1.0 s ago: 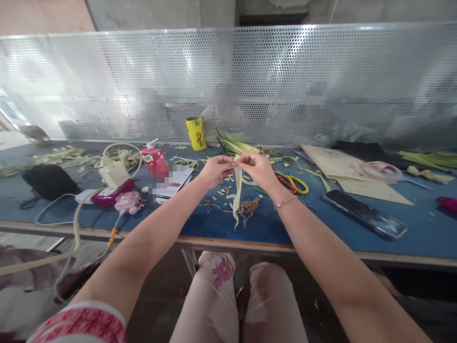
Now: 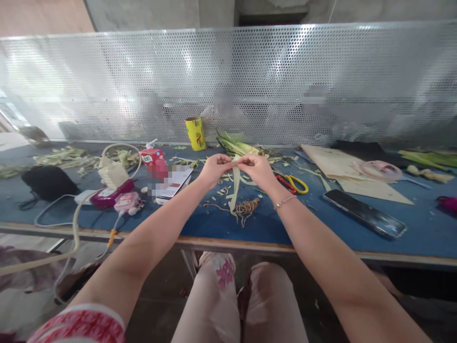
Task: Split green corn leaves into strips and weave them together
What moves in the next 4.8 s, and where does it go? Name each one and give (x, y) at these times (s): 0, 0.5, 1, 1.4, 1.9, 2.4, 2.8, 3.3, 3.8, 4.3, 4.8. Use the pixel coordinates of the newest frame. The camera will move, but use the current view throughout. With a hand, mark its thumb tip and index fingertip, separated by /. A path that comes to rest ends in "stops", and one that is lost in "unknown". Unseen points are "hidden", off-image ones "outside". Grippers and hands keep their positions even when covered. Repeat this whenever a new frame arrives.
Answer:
pale green corn leaf strip: (236, 185) (241, 185) (240, 177) (234, 178) (213, 168) (204, 167) (212, 170) (215, 170) (217, 168) (223, 176) (209, 159)
red and yellow scissors: (288, 182) (288, 182) (288, 182) (281, 179) (258, 169) (247, 169) (242, 166) (242, 166) (244, 165) (242, 165) (274, 172)
left hand: (239, 163)/(230, 162) (238, 173)/(234, 167) (235, 168)/(235, 162) (229, 164)/(226, 161) (215, 153)/(212, 149) (212, 149)/(207, 147) (217, 152)/(212, 151) (219, 152)/(213, 154) (221, 153)/(214, 155) (224, 156)/(218, 157) (212, 151)/(208, 153)
right hand: (235, 164)/(236, 164) (237, 171)/(238, 168) (280, 175)/(282, 175) (281, 182)/(283, 182) (249, 169)/(260, 160) (240, 172)/(249, 159) (235, 172)/(245, 161) (237, 169)/(244, 165) (240, 169)/(247, 168) (239, 170)/(243, 171) (276, 173)/(284, 171)

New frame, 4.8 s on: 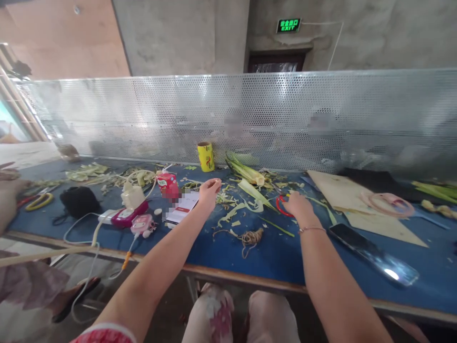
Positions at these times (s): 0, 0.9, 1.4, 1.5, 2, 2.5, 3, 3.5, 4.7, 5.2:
pale green corn leaf strip: (220, 186) (236, 193) (236, 194) (236, 195) (237, 192) (238, 193) (248, 191) (249, 191) (244, 189) (249, 190)
red and yellow scissors: (281, 201) (288, 210) stops
left hand: (223, 179)/(219, 181) (245, 196)/(236, 189) (245, 198)/(234, 192) (245, 198)/(234, 191) (237, 199)/(233, 189) (243, 200)/(233, 190) (226, 200)/(227, 193) (226, 206)/(224, 202) (243, 196)/(243, 194) (247, 196)/(245, 193)
right hand: (284, 201)/(292, 199) (238, 198)/(232, 193) (238, 200)/(234, 196) (238, 200)/(234, 197) (239, 196)/(235, 193) (241, 195)/(238, 196) (247, 192)/(246, 194) (249, 193)/(249, 192) (245, 189)/(246, 189) (244, 192)/(244, 189)

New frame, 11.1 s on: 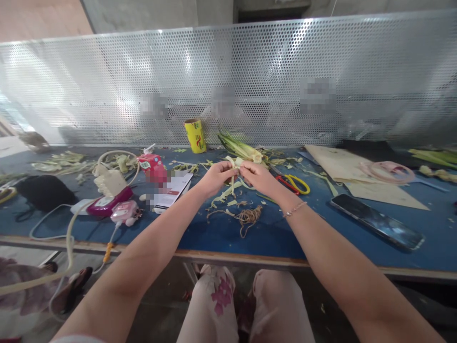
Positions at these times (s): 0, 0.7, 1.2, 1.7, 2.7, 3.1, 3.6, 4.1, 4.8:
pale green corn leaf strip: (237, 164) (229, 169) (216, 168) (215, 166) (233, 168) (234, 169) (235, 171) stops
left hand: (243, 170)/(237, 173) (233, 167)/(229, 168) (220, 165)/(219, 168) (220, 164)/(220, 168) (239, 166)/(235, 166) stops
right hand: (239, 168)/(245, 177) (234, 170)/(238, 180) (217, 215)/(216, 218) (226, 183)/(226, 185) (236, 166)/(239, 172) (236, 166)/(239, 169) (233, 169)/(236, 165) (233, 168)/(239, 167) (234, 171)/(235, 166)

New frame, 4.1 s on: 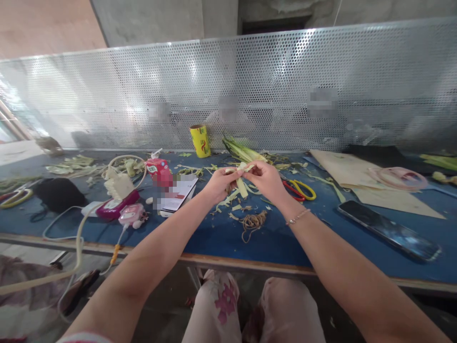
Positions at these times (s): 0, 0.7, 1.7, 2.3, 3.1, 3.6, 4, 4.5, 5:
pale green corn leaf strip: (241, 177) (240, 179) (240, 179) (237, 178) (237, 180) (230, 178) (230, 178) (230, 179) (242, 188)
left hand: (246, 170)/(242, 174) (245, 169)/(242, 173) (245, 168)/(242, 172) (238, 165)/(236, 168) (242, 168)/(239, 171) (232, 161)/(228, 165) (233, 164)/(230, 169) (235, 165)/(231, 168) (252, 182)/(249, 180)
right hand: (239, 172)/(245, 171) (240, 175)/(240, 170) (245, 170)/(243, 172) (242, 171)/(243, 168) (238, 183)/(243, 181) (260, 179)/(258, 175) (234, 220)/(233, 220) (240, 171)/(240, 173) (243, 169)/(243, 169)

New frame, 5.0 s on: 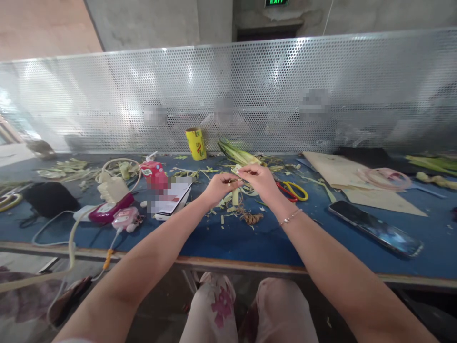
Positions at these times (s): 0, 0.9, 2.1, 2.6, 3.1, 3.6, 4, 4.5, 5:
pale green corn leaf strip: (236, 191) (230, 183) (233, 183) (232, 184) (232, 185) (232, 187) (231, 189) (233, 190) (228, 186)
left hand: (245, 184)/(243, 182) (235, 171)/(231, 175) (235, 170)/(231, 175) (235, 171)/(231, 175) (235, 174)/(231, 177) (236, 176)/(232, 178) (236, 179)/(233, 180) (237, 180)/(235, 181) (231, 176)/(229, 176)
right hand: (237, 172)/(237, 172) (231, 182)/(236, 179) (234, 178)/(235, 178) (236, 177)/(237, 181) (241, 177)/(239, 180) (241, 177)/(238, 179) (242, 176)/(241, 180) (242, 178)/(237, 173) (237, 178)/(234, 175)

